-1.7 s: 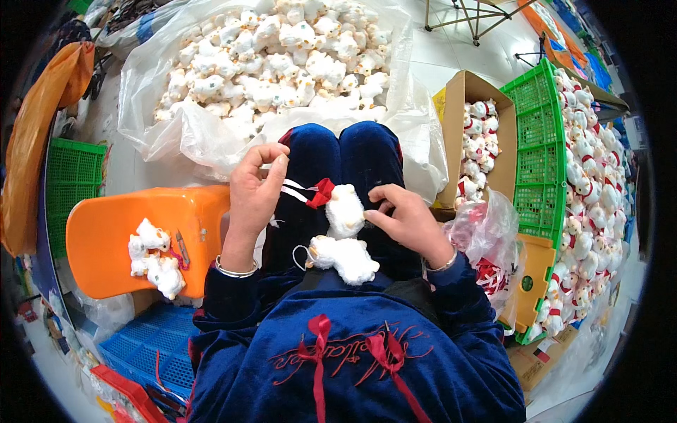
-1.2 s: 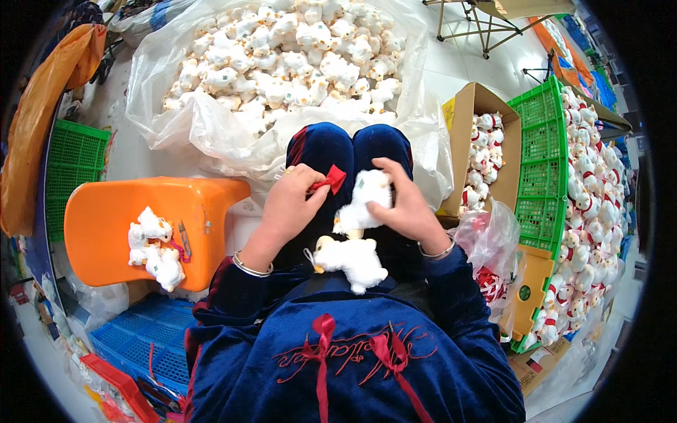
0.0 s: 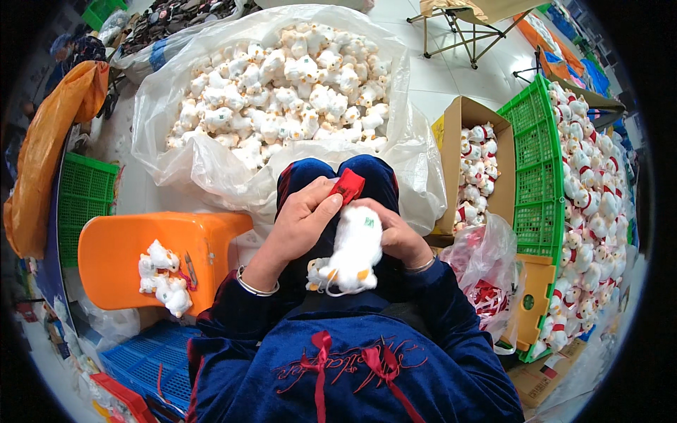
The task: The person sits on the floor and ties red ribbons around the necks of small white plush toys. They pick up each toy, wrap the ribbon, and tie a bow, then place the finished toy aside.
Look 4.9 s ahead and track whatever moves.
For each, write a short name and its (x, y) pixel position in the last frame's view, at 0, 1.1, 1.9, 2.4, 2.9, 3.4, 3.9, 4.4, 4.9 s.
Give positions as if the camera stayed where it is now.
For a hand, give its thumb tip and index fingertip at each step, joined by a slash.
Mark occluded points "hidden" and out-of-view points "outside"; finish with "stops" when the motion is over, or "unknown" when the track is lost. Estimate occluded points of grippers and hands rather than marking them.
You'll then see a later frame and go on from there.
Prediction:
small white plush toy: (355, 247) (346, 268) (346, 268) (348, 255) (343, 264) (351, 257) (354, 243) (336, 220) (331, 214)
red ribbon with pale ties: (348, 185) (332, 175) (350, 211) (339, 219) (352, 212) (349, 221) (341, 222) (335, 222) (330, 216)
left hand: (339, 200)/(349, 197) (326, 186)/(339, 173) (331, 215)/(333, 209) (326, 221)/(328, 222) (339, 225)/(339, 221) (334, 240)/(343, 234) (324, 243)/(329, 229) (333, 229)/(329, 213) (325, 215)/(328, 201)
right hand: (374, 244)/(342, 207) (344, 190)/(340, 196) (367, 212)/(367, 205) (360, 270)/(341, 248) (347, 284)/(337, 251) (355, 273)/(342, 232) (356, 263)/(350, 225) (357, 217)/(345, 203) (352, 232)/(339, 212)

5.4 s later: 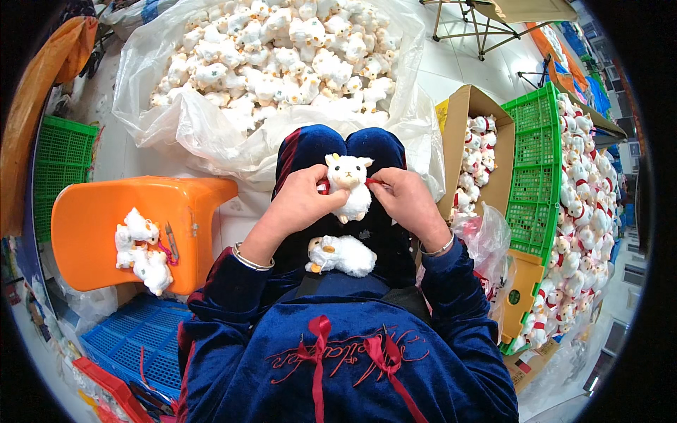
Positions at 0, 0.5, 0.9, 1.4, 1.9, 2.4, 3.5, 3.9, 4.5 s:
red ribbon with pale ties: (347, 185) (343, 187) (357, 193) (351, 189) (355, 194) (356, 180) (344, 178) (344, 175) (356, 169)
left hand: (345, 192)/(334, 183) (341, 194)/(322, 188) (347, 199)/(330, 188) (345, 193)/(329, 191) (346, 194)/(337, 191) (350, 182)/(341, 181) (356, 176)/(354, 174) (355, 177)/(355, 172) (354, 175)/(354, 168)
right hand: (373, 186)/(373, 186) (368, 188)/(370, 189) (375, 198)/(380, 198) (369, 187)/(370, 185) (362, 198)/(367, 194) (368, 187)/(365, 181) (356, 165)/(357, 157) (361, 158)/(364, 159) (383, 148)/(380, 133)

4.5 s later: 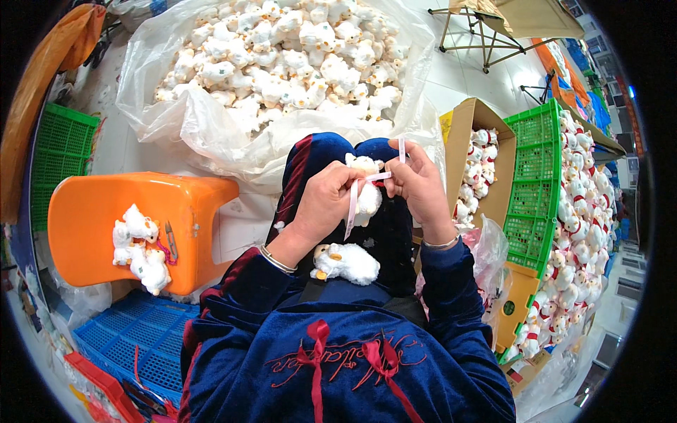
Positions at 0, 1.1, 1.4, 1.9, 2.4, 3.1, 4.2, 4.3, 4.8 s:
left hand: (362, 184)/(362, 177) (361, 190)/(365, 179) (363, 187)/(364, 178) (366, 186)/(362, 182) (363, 185)/(360, 179) (362, 188)/(364, 180) (358, 192)/(358, 186) (350, 191)/(351, 185) (359, 194)/(363, 185)
right hand: (392, 159)/(389, 144) (373, 188)/(372, 177) (363, 181)/(363, 179) (380, 187)/(383, 180) (383, 178)/(379, 196) (366, 182)/(368, 177) (394, 160)/(390, 173) (387, 163)/(387, 175) (359, 190)/(367, 181)

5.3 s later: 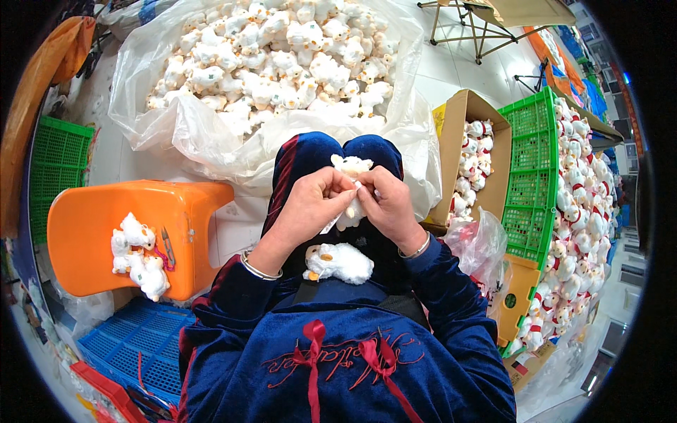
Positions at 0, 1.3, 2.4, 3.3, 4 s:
red ribbon with pale ties: (355, 186) (364, 183) (369, 184) (373, 190) (367, 182)
left hand: (353, 190)/(352, 190) (358, 184)/(359, 182) (362, 187)/(363, 186) (366, 193)/(368, 192) (364, 186)/(362, 186)
right hand: (357, 189)/(358, 182) (376, 173)/(375, 180) (380, 189)/(372, 181) (375, 180)/(378, 183) (369, 183)/(371, 180)

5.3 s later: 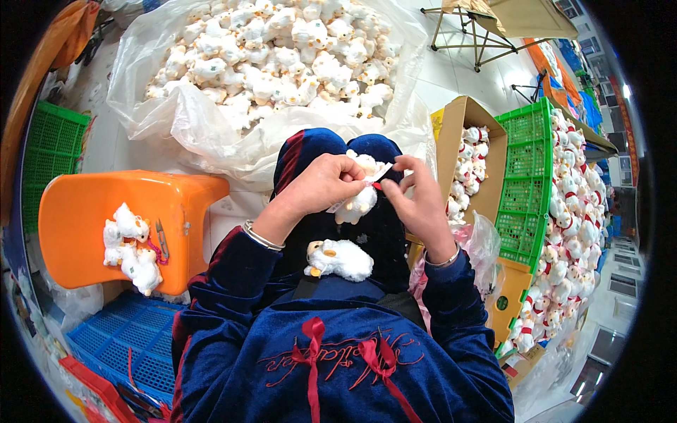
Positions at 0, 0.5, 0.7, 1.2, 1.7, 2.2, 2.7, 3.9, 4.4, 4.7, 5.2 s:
red ribbon with pale ties: (370, 182) (368, 181) (366, 182) (364, 183) (365, 184) (364, 180) (364, 183) (359, 187) (360, 181) (355, 185) (358, 186)
left hand: (366, 186)/(361, 186) (364, 188)/(359, 186) (363, 187)/(358, 185) (365, 187)/(358, 188) (362, 184)/(358, 186) (359, 182)/(357, 184) (358, 186)/(358, 185) (330, 175)/(338, 170) (352, 185)/(352, 181) (352, 215)/(352, 210) (356, 192)/(340, 194)
right hand: (385, 184)/(398, 161) (367, 186)/(369, 184) (366, 184)/(367, 184) (363, 181)/(366, 189) (364, 188)/(368, 191) (367, 186)/(373, 185) (366, 186)/(369, 182) (388, 183)/(385, 178) (368, 188)/(370, 187) (367, 190)/(371, 190) (376, 184)/(379, 185)

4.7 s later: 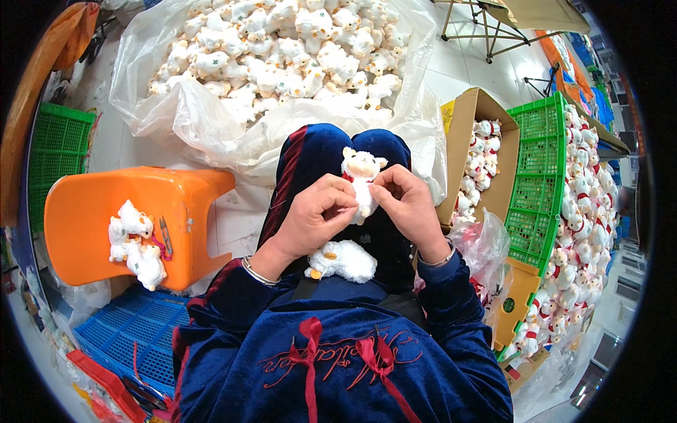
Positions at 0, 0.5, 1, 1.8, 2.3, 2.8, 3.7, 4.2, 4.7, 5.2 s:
red ribbon with pale ties: (359, 183) (361, 184) (365, 192) (366, 183) (365, 186) (363, 188) (364, 196) (368, 197) (365, 195) (361, 196)
left hand: (354, 214)/(354, 209) (359, 190)/(343, 192) (361, 198)/(349, 196) (357, 183)/(349, 183) (357, 186)/(344, 187) (358, 191)/(345, 188) (352, 193)/(351, 196) (357, 197)/(352, 194) (354, 187)/(348, 194) (347, 185)/(350, 198)
right hand: (371, 188)/(375, 188) (380, 182)/(384, 182) (379, 193)/(379, 192) (373, 184)/(377, 186) (376, 185)/(372, 192) (387, 183)/(381, 185) (375, 197)/(377, 200) (377, 194)/(376, 197) stops

